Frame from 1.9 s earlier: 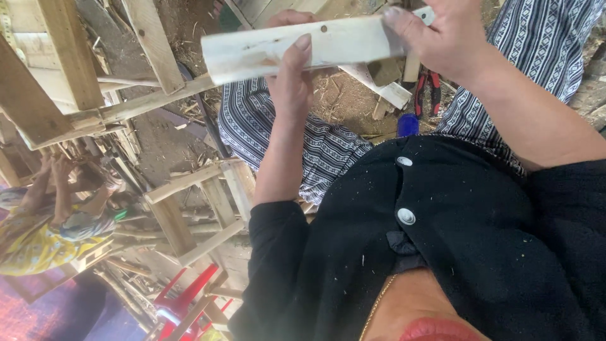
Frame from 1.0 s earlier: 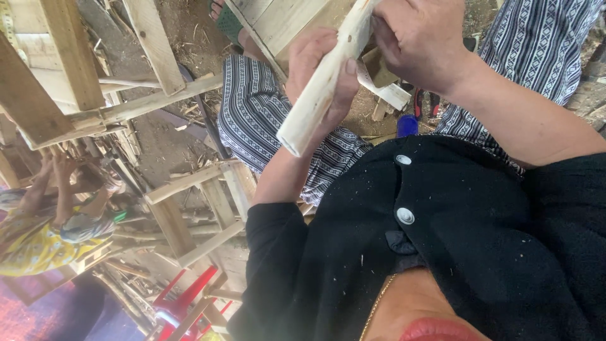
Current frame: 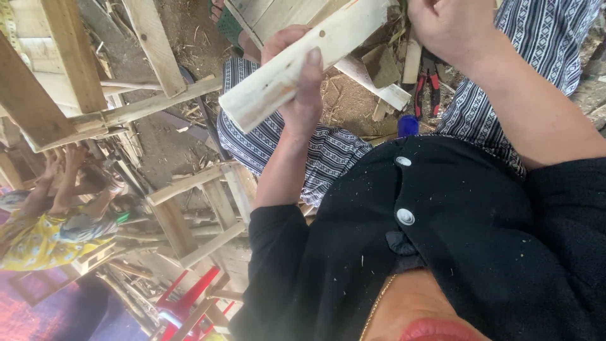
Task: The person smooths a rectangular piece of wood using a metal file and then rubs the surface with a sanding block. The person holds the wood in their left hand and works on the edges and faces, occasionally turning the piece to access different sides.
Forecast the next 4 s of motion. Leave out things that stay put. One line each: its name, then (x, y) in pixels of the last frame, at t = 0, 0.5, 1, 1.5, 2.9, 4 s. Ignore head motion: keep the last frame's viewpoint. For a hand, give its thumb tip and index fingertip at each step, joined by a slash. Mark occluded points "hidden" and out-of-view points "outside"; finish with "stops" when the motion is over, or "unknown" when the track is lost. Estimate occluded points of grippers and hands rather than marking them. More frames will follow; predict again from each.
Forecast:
rectangular pale wood piece: (308, 59) (328, 74) (340, 74) (305, 55) (312, 57) (332, 66)
left hand: (316, 55)/(301, 36) (346, 61)/(330, 50) (360, 63)/(343, 53) (315, 46)/(298, 26) (324, 56)/(310, 32) (348, 64)/(336, 44)
right hand: outside/(448, 21) (377, 15)/(388, 38) (385, 13)/(385, 32) (369, 24)/outside (394, 16)/(389, 13) (394, 12)/(398, 28)

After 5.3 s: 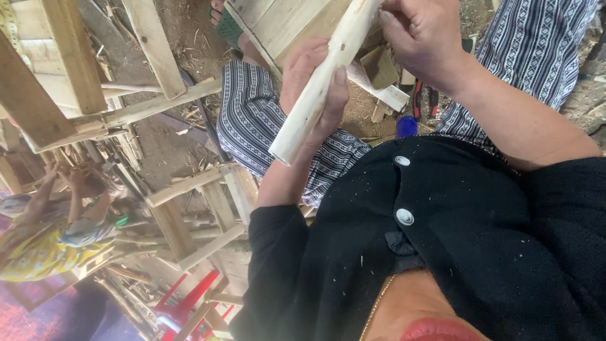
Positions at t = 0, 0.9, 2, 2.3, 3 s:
rectangular pale wood piece: (328, 74) (304, 69) (348, 77) (342, 66) (334, 55)
left hand: (341, 68)/(333, 55) (316, 61)/(303, 43) (361, 76)/(352, 59) (362, 87)/(337, 39) (348, 69)/(315, 42)
right hand: (382, 9)/(372, 11) outside/(416, 27) (406, 1)/(389, 10) outside (367, 15)/(379, 2)

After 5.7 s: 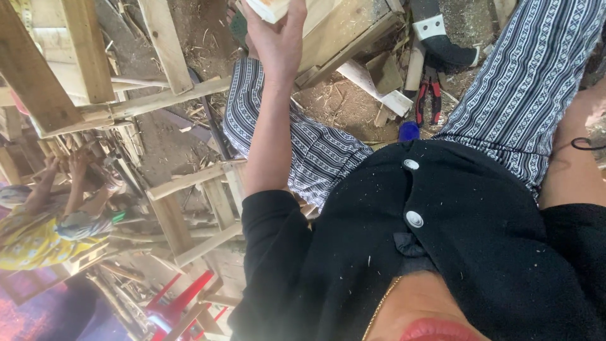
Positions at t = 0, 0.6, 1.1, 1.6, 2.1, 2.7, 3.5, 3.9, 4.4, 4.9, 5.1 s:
rectangular pale wood piece: (272, 8) (261, 3) outside outside outside outside outside outside stops
long metal file with handle: hidden hidden (556, 30) outside outside outside outside outside outside outside outside

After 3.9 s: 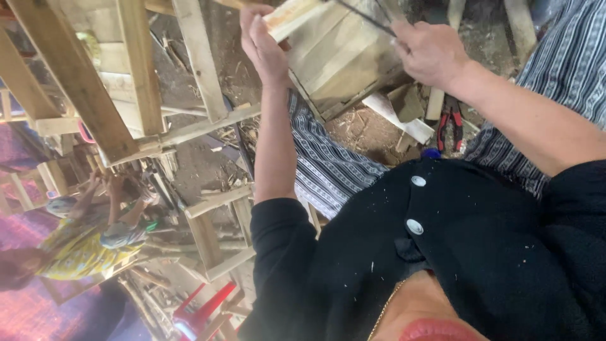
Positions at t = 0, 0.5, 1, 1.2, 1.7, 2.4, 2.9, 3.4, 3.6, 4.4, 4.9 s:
rectangular pale wood piece: (298, 14) (294, 18) (298, 19) (297, 18) (301, 23) (297, 23) (299, 23) (302, 22) (299, 29) (302, 27) (306, 22)
long metal file with handle: (374, 21) (380, 21) (383, 15) (365, 22) (386, 18) (363, 27) (387, 19) (398, 10) (360, 31) (390, 14) (394, 6)
left hand: (259, 20)/(274, 15) (257, 24)/(270, 19) (261, 25)/(266, 17) (262, 27)/(270, 21) (263, 33)/(273, 26) (261, 33)/(272, 29) (264, 36)/(274, 29) stops
right hand: (397, 40)/(393, 32) (398, 37)/(395, 30) (395, 33)/(387, 20) (386, 40)/(384, 33) (394, 30)/(387, 18) (393, 43)/(388, 41) (406, 27)/(403, 25) (396, 19)/(394, 12) (387, 44)/(385, 42) (401, 24)/(396, 20) (397, 18)/(391, 1)

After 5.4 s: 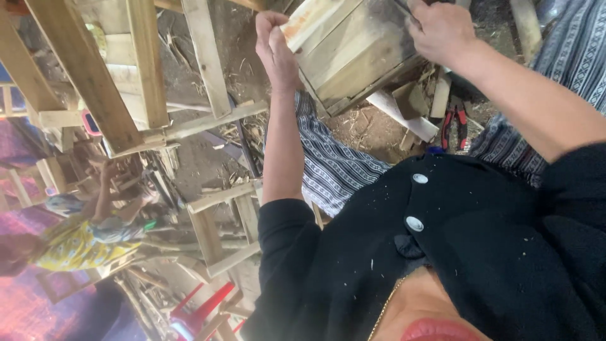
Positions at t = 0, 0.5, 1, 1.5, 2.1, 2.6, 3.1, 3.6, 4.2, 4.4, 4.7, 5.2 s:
long metal file with handle: (402, 9) (382, 23) (398, 15) (399, 15) (403, 12) (348, 27) (372, 16) (360, 21) (378, 15) (360, 21) (378, 14) (373, 24)
left hand: (277, 33)/(286, 27) (275, 36)/(283, 29) (275, 38)/(282, 31) (275, 34)/(284, 29) (278, 30)/(283, 23) (271, 13)/(290, 9) (281, 22)/(295, 17) (287, 29)/(297, 25) (287, 33)/(295, 25) (288, 34)/(297, 27) (288, 35)/(295, 24) (288, 39)/(294, 27)
right hand: (407, 25)/(405, 21) (402, 37)/(397, 31) (409, 27)/(405, 29) (411, 28)/(406, 33) (414, 20)/(412, 18) (384, 55)/(380, 35) (394, 41)/(388, 30) (390, 47)/(386, 33) (398, 30)/(390, 14) (394, 44)/(392, 35) (403, 31)/(398, 27) (405, 38)/(391, 19)

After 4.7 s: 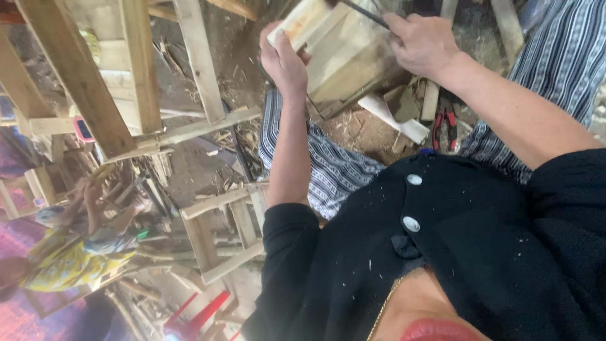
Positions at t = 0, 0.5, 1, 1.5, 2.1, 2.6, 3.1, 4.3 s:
rectangular pale wood piece: (305, 21) (303, 27) (302, 28) (296, 27) (302, 27) (297, 26) (300, 31) (344, 54)
long metal file with handle: (367, 14) (362, 24) (364, 26) (352, 29) (378, 19) (365, 22) (384, 23) (491, 89)
left hand: (279, 34)/(286, 24) (279, 39)/(285, 27) (278, 37)/(286, 27) (281, 38)/(282, 25) (281, 38)/(282, 27) (279, 42)/(283, 31) (280, 43)/(283, 32) (276, 67)/(289, 55)
right hand: (392, 31)/(387, 27) (394, 38)/(380, 20) (395, 43)/(384, 19) (390, 51)/(384, 43) (392, 30)/(392, 34) (394, 44)/(388, 35) (402, 37)/(393, 22) (397, 31)/(399, 19)

